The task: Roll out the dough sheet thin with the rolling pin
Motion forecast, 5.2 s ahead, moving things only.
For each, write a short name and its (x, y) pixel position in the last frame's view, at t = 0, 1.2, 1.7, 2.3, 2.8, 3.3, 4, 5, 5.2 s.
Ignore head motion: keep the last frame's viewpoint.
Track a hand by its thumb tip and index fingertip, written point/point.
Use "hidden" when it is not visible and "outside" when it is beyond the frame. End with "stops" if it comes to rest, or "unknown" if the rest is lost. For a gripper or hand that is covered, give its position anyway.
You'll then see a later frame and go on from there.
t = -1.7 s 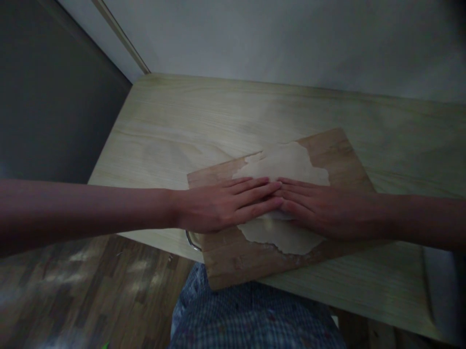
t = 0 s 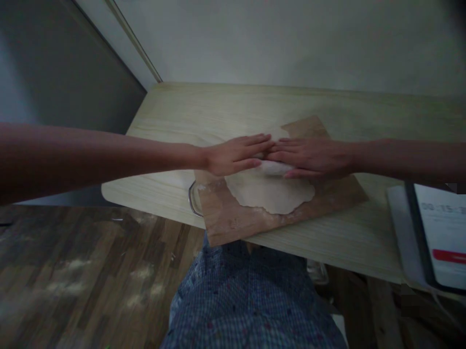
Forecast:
floured wooden rolling pin: (272, 169) (265, 180) (274, 174) (278, 172) (280, 178) (280, 181) (278, 173) (277, 163) (279, 174)
left hand: (263, 165)/(277, 146) (256, 175)/(260, 151) (260, 159)/(259, 141) (268, 145)/(264, 125) (274, 153)/(272, 134) (277, 153)/(276, 135) (274, 146)/(274, 123) (272, 143)/(273, 126) (274, 144)/(277, 127)
right hand: (282, 178)/(262, 164) (278, 197)/(253, 182) (280, 151)/(277, 135) (286, 141)/(286, 125) (282, 152)/(282, 133) (284, 152)/(282, 130) (280, 144)/(279, 122) (280, 140)/(279, 123) (282, 140)/(278, 124)

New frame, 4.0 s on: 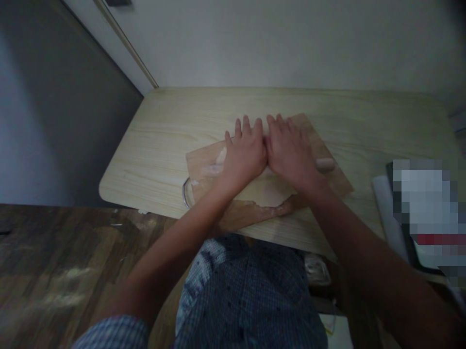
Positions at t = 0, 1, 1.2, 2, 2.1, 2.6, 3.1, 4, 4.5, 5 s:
floured wooden rolling pin: (268, 168) (267, 161) (269, 171) (266, 160) (267, 171) (266, 163) (266, 159) (265, 156) (267, 161) (267, 157)
left hand: (262, 141)/(262, 121) (261, 139)/(262, 124) (262, 139)/(266, 123) (260, 140)/(263, 127) (261, 141)/(265, 127) (260, 136)/(265, 127) (259, 137)/(262, 133) stops

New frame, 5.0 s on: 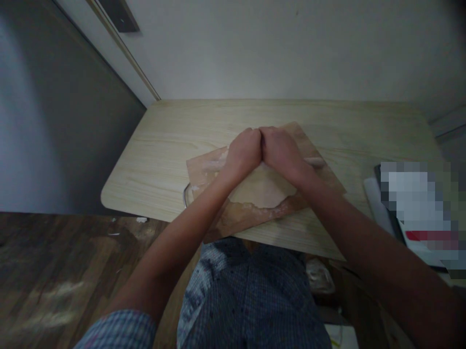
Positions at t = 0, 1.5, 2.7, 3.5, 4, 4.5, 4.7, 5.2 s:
floured wooden rolling pin: (264, 163) (260, 164) (254, 172) stops
left hand: (255, 142)/(259, 144) (256, 137)/(259, 145) (240, 140)/(247, 142) (249, 153)/(240, 154) (249, 147)/(241, 150) (247, 140)/(239, 149) (248, 141)/(241, 149) (253, 137)/(252, 140)
right hand: (265, 139)/(256, 142) (265, 142)/(258, 149) (271, 143)/(275, 145) (259, 151)/(266, 149) (259, 148)/(268, 147) (260, 145)/(266, 138) (262, 144)/(266, 139) (263, 134)/(264, 138)

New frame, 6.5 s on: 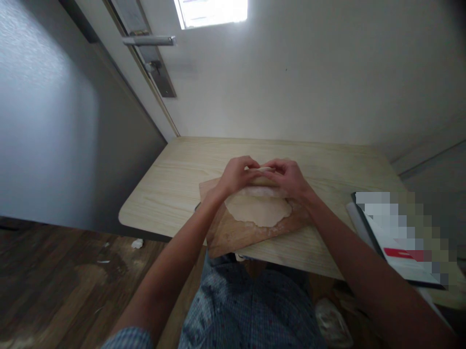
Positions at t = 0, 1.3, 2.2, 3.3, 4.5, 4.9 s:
left hand: (263, 173)/(260, 172) (249, 174)/(241, 180) (244, 170)/(237, 180) (234, 164)/(230, 177) (235, 168)/(231, 175) (245, 178)/(236, 168)
right hand: (262, 173)/(262, 171) (261, 176)/(269, 178) (264, 170)/(271, 164) (264, 173)/(269, 167) stops

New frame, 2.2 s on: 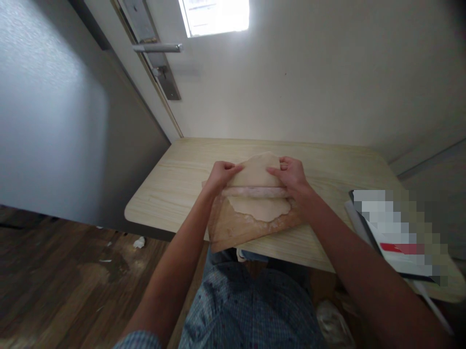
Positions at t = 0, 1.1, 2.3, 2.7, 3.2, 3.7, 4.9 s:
left hand: (245, 169)/(239, 178) (235, 163)/(232, 176) (237, 167)/(233, 174) (246, 176)/(238, 168) (243, 174)/(235, 165) (234, 178)/(228, 171) (224, 179)/(222, 170)
right hand: (265, 170)/(272, 164) (264, 172)/(270, 166) (266, 169)/(271, 167) (261, 176)/(269, 167) (265, 174)/(274, 165) (273, 177)/(278, 166) (283, 176)/(285, 168)

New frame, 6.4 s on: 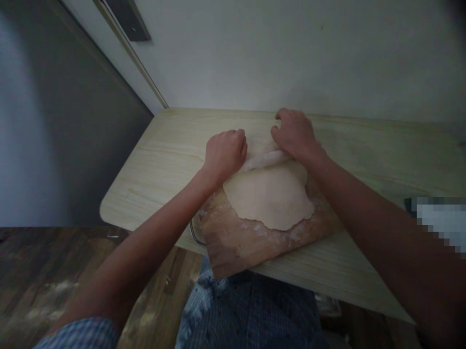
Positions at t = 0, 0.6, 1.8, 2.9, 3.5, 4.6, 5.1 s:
floured wooden rolling pin: (263, 160) (266, 168) (277, 187) (265, 161) (264, 164) (270, 198) (269, 190)
left hand: (243, 140)/(241, 145) (250, 155)/(244, 157) (268, 189)/(260, 170) (250, 123)/(243, 141) (245, 138)/(238, 147) (249, 195)/(239, 176) (246, 181)/(240, 165)
right hand: (276, 127)/(273, 120) (279, 142)/(278, 137) (298, 169)/(292, 155) (284, 139)/(285, 125) (288, 146)/(285, 138) (292, 196)/(287, 178) (292, 189)/(286, 173)

